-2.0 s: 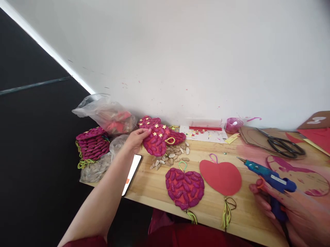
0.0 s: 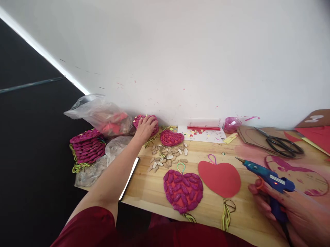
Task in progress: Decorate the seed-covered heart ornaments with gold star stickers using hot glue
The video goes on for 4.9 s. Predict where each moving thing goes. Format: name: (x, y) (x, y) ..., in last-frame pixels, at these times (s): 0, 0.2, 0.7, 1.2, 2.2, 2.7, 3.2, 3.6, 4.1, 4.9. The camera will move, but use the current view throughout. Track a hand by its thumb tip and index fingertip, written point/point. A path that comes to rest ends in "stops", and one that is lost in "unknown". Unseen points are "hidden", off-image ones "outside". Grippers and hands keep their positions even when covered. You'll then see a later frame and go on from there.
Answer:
magenta seed heart with green loop: (184, 190) (184, 190) (184, 190) (184, 190) (187, 189) (217, 177) stops
left hand: (154, 128)/(159, 123) (154, 129)/(156, 122) (151, 132)/(147, 114) (160, 136)/(158, 130) (182, 222)/(188, 163) (220, 198)/(220, 157) (209, 188)/(212, 163) (210, 198)/(214, 161) (209, 192)/(220, 161) (197, 132)/(200, 132)
right hand: (259, 178)/(261, 184) (260, 177)/(263, 184) (258, 181)/(258, 185) (261, 182)/(260, 186) (260, 186)/(264, 185) (260, 186)/(264, 184) (257, 179)/(258, 181) (260, 183)/(263, 184) (263, 182)/(261, 189) (262, 181)/(257, 189)

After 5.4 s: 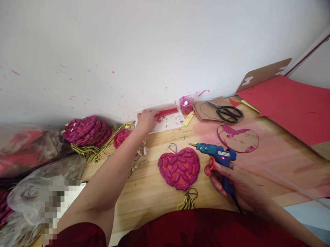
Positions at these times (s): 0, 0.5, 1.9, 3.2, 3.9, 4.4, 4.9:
blue hot glue gun: (220, 153) (223, 153) (251, 140) hidden (254, 141) stops
small red star sticker: hidden hidden hidden hidden (153, 125) (152, 145) (158, 152)
left hand: (154, 118)/(158, 114) (149, 120)/(154, 119) (144, 149)/(147, 144) (154, 151)/(158, 147) (153, 150)/(157, 146) (153, 149)/(154, 145) (158, 154)/(158, 154)
right hand: (213, 163)/(212, 170) (217, 159)/(215, 166) (252, 149)/(249, 143) (150, 128)/(150, 124) (148, 124)/(149, 120) (154, 146)/(151, 141) (159, 156)/(160, 150)

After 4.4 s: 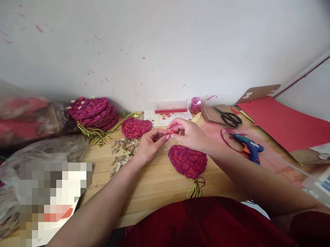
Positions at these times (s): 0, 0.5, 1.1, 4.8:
blue hot glue gun: (250, 144) (250, 144) (250, 144) (207, 149)
small red star sticker: (170, 134) (175, 141) (179, 146) (175, 159)
left hand: (172, 137)/(170, 135) (177, 142)/(174, 143) (180, 149)/(178, 149) (170, 160)/(172, 162)
right hand: (171, 135)/(169, 130) (176, 144)/(176, 140) (181, 146)/(181, 146) (199, 157)/(197, 160)

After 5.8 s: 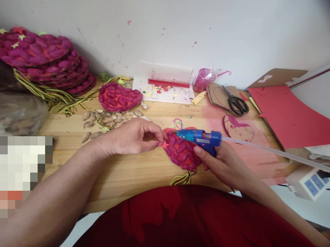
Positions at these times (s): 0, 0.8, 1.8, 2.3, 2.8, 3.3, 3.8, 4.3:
blue hot glue gun: (202, 138) (202, 138) (218, 131) (215, 129) (211, 128) stops
small red star sticker: (164, 145) (164, 145) (172, 131) (174, 131) stops
left hand: (158, 145)/(161, 146) (158, 145)/(161, 147) (168, 133)/(164, 134) (170, 132)/(165, 134) (173, 134)/(166, 135) (172, 134)/(165, 136) (166, 132)/(165, 131) (162, 141)/(174, 133)
right hand: (193, 147)/(187, 146) (193, 148)/(192, 151) (208, 135)/(199, 142) (207, 130)/(194, 135) (202, 132)/(190, 133) (201, 133)/(190, 134) stops

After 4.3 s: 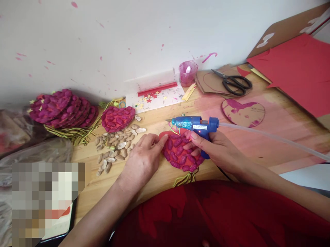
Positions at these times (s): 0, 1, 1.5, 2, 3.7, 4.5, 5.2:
blue hot glue gun: (197, 126) (197, 126) (196, 126) (219, 117) hidden (214, 117) (214, 119)
left hand: (158, 147)/(168, 137) (153, 146)/(167, 134) (157, 146)/(169, 136) (135, 112)/(138, 112) (133, 110)/(137, 111) (135, 112)/(136, 117) (144, 120)/(143, 123)
right hand: (187, 133)/(182, 136) (187, 132)/(182, 136) (188, 131)/(183, 136) (207, 123)/(202, 136) unknown

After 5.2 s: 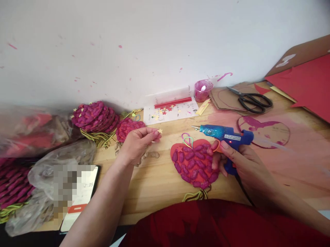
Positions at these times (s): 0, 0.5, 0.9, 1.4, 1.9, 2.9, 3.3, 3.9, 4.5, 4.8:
blue hot glue gun: (229, 137) (212, 165) (203, 165) (201, 165) (201, 164) (210, 158) (212, 155) stops
small gold star sticker: (160, 131) (170, 153) (170, 154) (170, 154) (171, 154) (173, 157) (176, 160) stops
left hand: (161, 132)/(158, 134) (170, 155)/(169, 156) (170, 157)/(170, 158) (170, 157)/(170, 158) (170, 157)/(170, 157) (171, 160)/(172, 159) (173, 162)/(172, 161) (175, 162)/(172, 159) (174, 160)/(171, 161) (173, 159)/(171, 160)
right hand: (219, 142)/(216, 156) (206, 175)/(209, 184) (198, 177)/(193, 172) (195, 176)/(193, 172) (195, 175)/(194, 173) (203, 166)/(215, 187) (205, 164)/(209, 181) stops

